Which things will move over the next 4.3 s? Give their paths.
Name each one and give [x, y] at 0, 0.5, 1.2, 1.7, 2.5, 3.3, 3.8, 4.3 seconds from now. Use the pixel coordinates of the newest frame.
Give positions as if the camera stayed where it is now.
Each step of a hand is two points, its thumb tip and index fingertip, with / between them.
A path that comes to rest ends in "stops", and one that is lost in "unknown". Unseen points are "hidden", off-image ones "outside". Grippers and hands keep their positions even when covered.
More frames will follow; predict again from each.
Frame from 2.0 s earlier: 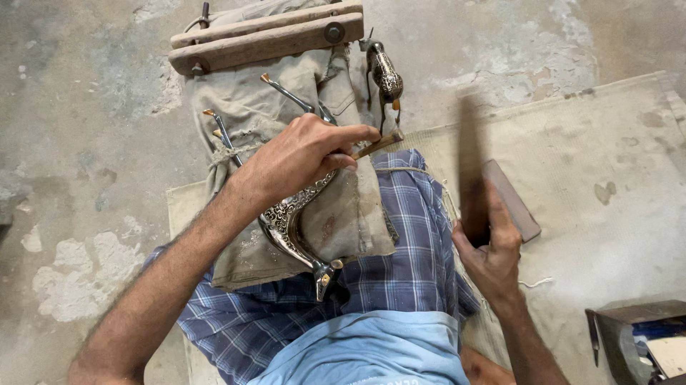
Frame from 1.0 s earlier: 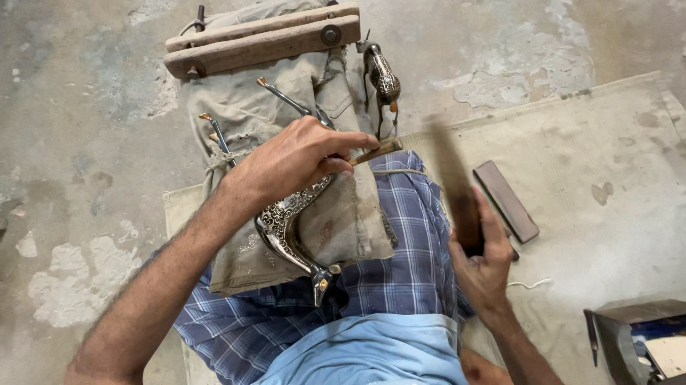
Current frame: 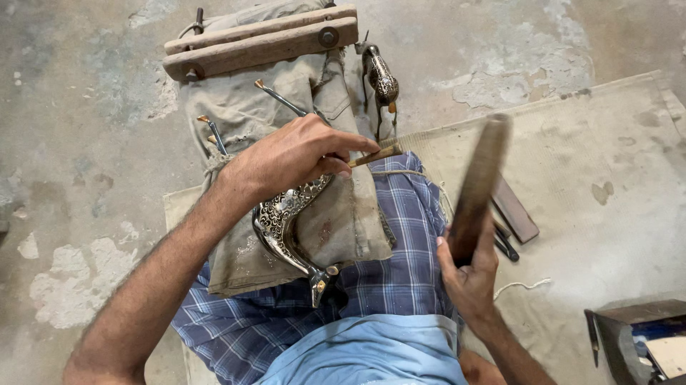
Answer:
long flat wooden mallet stick: [479, 187] [445, 197] [434, 188] [456, 168] [428, 197] [447, 174] [468, 171] [469, 176]
small metal punch chisel: [374, 156] [376, 155] [378, 148] [373, 141] [374, 147] [373, 143] [375, 143] [372, 150]
left hand: [346, 172]/[375, 149] [350, 171]/[379, 150] [348, 169]/[373, 145] [350, 164]/[369, 129] [349, 165]/[373, 139] [351, 165]/[373, 136] [349, 166]/[371, 137] [347, 169]/[372, 143]
right hand: [445, 238]/[482, 196] [438, 249]/[461, 204] [439, 249]/[458, 192] [453, 227]/[470, 171] [436, 248]/[446, 195] [458, 227]/[475, 177] [456, 225]/[484, 178] [446, 233]/[481, 186]

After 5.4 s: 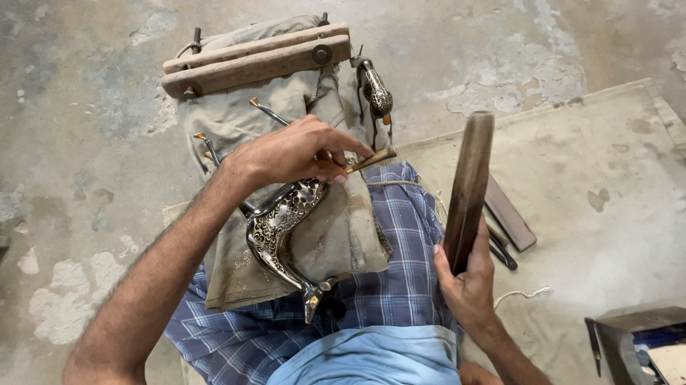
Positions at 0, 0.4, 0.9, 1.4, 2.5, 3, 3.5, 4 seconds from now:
long flat wooden mallet stick: [468, 190] [453, 194] [460, 181] [472, 199] [442, 165] [447, 162] [466, 157] [464, 155]
small metal punch chisel: [370, 160] [369, 160] [369, 153] [359, 139] [351, 157] [352, 157] [355, 159] [359, 156]
left hand: [341, 179]/[369, 154] [341, 178]/[369, 153] [343, 172]/[365, 147] [343, 164]/[359, 134] [339, 176]/[350, 143] [340, 176]/[353, 141] [341, 179]/[354, 146] [343, 178]/[356, 147]
right hand: [442, 243]/[478, 198] [438, 244]/[470, 200] [443, 236]/[475, 189] [442, 247]/[467, 210] [464, 193]/[466, 158] [466, 195]/[478, 151] [461, 195]/[492, 158] [460, 198]/[488, 159]

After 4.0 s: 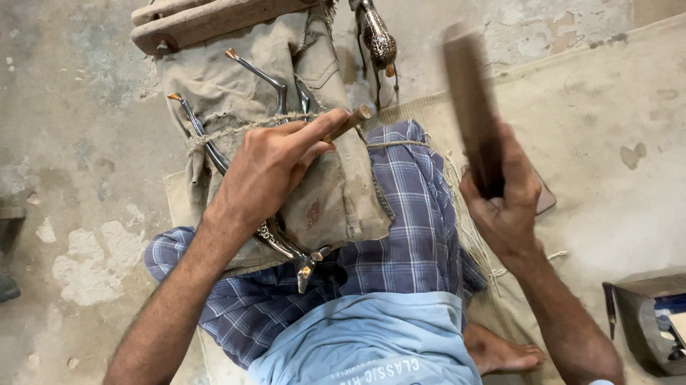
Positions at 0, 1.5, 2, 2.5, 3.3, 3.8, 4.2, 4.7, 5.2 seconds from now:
long flat wooden mallet stick: [476, 118] [465, 127] [466, 128] [450, 128] [431, 128] [435, 110] [399, 102] [400, 108] [369, 110]
small metal punch chisel: [346, 124] [336, 111] [332, 112] [270, 157] [272, 159] [274, 160] [268, 162] [274, 158] [274, 157]
left hand: [329, 151]/[342, 113] [329, 143]/[329, 96] [322, 144]/[324, 99] [289, 171]/[257, 142] [287, 177]/[273, 170] [286, 170]/[259, 149] [286, 166]/[251, 146] stops
right hand: [469, 169]/[504, 124] [491, 156]/[471, 100] [494, 164]/[465, 103] [408, 196]/[408, 167] [430, 119]/[375, 120] [448, 103]/[396, 94] [419, 109]/[379, 81] [423, 107]/[365, 92] [407, 113]/[349, 88]

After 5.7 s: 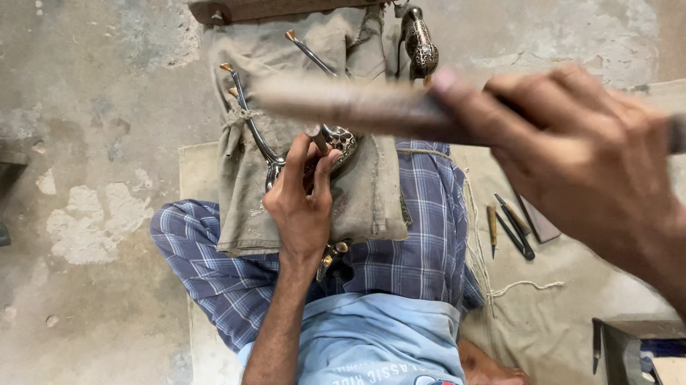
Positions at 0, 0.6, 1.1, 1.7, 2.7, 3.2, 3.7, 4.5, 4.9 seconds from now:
long flat wooden mallet stick: [461, 115] [452, 116] [444, 115] [484, 130] [463, 93] [468, 93] [439, 75] [493, 102] [445, 90]
right hand: [474, 128]/[441, 88] [466, 125]/[448, 88] [482, 148]/[476, 94] [495, 138]/[458, 108] [500, 118]/[477, 65] [489, 104]/[461, 59] [503, 115]/[469, 47] [500, 116]/[459, 61] [495, 133]/[475, 67]

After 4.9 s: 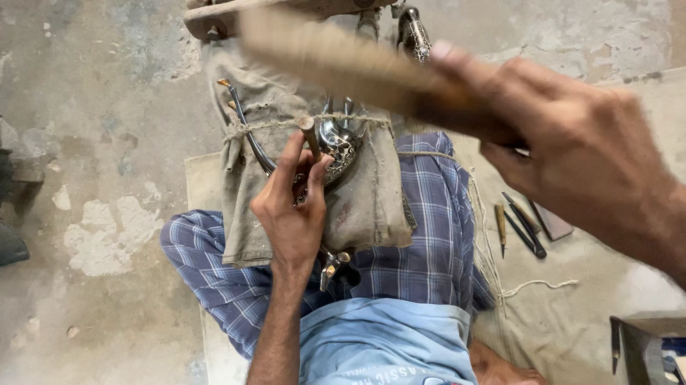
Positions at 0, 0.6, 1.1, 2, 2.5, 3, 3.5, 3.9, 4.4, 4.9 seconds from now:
long flat wooden mallet stick: [429, 93] [498, 126] [463, 132] [474, 43] [461, 103] [481, 91] [464, 84] [482, 100] [469, 91] [470, 72]
small metal punch chisel: [312, 139] [307, 158] [322, 126] [327, 123] [323, 121] [324, 119] [326, 117] [329, 115] [333, 116] [333, 119]
left hand: [322, 163]/[296, 130] [318, 168]/[297, 143] [324, 162]/[313, 115] [327, 160]/[320, 113] [327, 155]/[316, 107] [329, 153]/[317, 108] [328, 152]/[318, 103] [331, 153]/[321, 104] [333, 153]/[325, 104] [333, 155]/[327, 107]
right hand: [483, 134]/[456, 69] [512, 127]/[463, 91] [477, 152]/[452, 102] [486, 117]/[493, 37] [484, 131]/[457, 83] [503, 114]/[468, 59] [503, 123]/[481, 53] [504, 134]/[470, 74] [507, 131]/[484, 65] [490, 129]/[489, 48]

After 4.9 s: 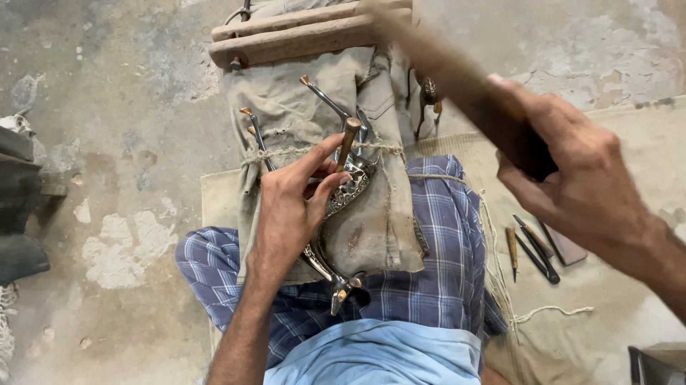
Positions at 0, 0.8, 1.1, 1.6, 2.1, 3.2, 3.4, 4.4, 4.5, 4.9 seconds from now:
long flat wooden mallet stick: [482, 102] [473, 137] [478, 103] [504, 91] [462, 149] [470, 70] [475, 82] [477, 73] [482, 100] [487, 107]
small metal punch chisel: [346, 144] [360, 139] [363, 140] [361, 138] [340, 135] [338, 130] [339, 129] [343, 129] stops
left hand: [345, 179]/[340, 134] [350, 176]/[359, 128] [352, 172]/[365, 130] [351, 172]/[357, 135] [342, 170]/[334, 128] [341, 166]/[333, 122] [343, 167]/[334, 121] [346, 168]/[340, 121] stops
right hand: [502, 157]/[501, 80] [489, 179]/[489, 122] [493, 167]/[503, 103] [498, 173]/[518, 103] [489, 187]/[471, 131] [518, 118]/[486, 44] [523, 120]/[486, 53] [507, 125]/[487, 60] [534, 134]/[489, 77] [539, 143]/[488, 81]

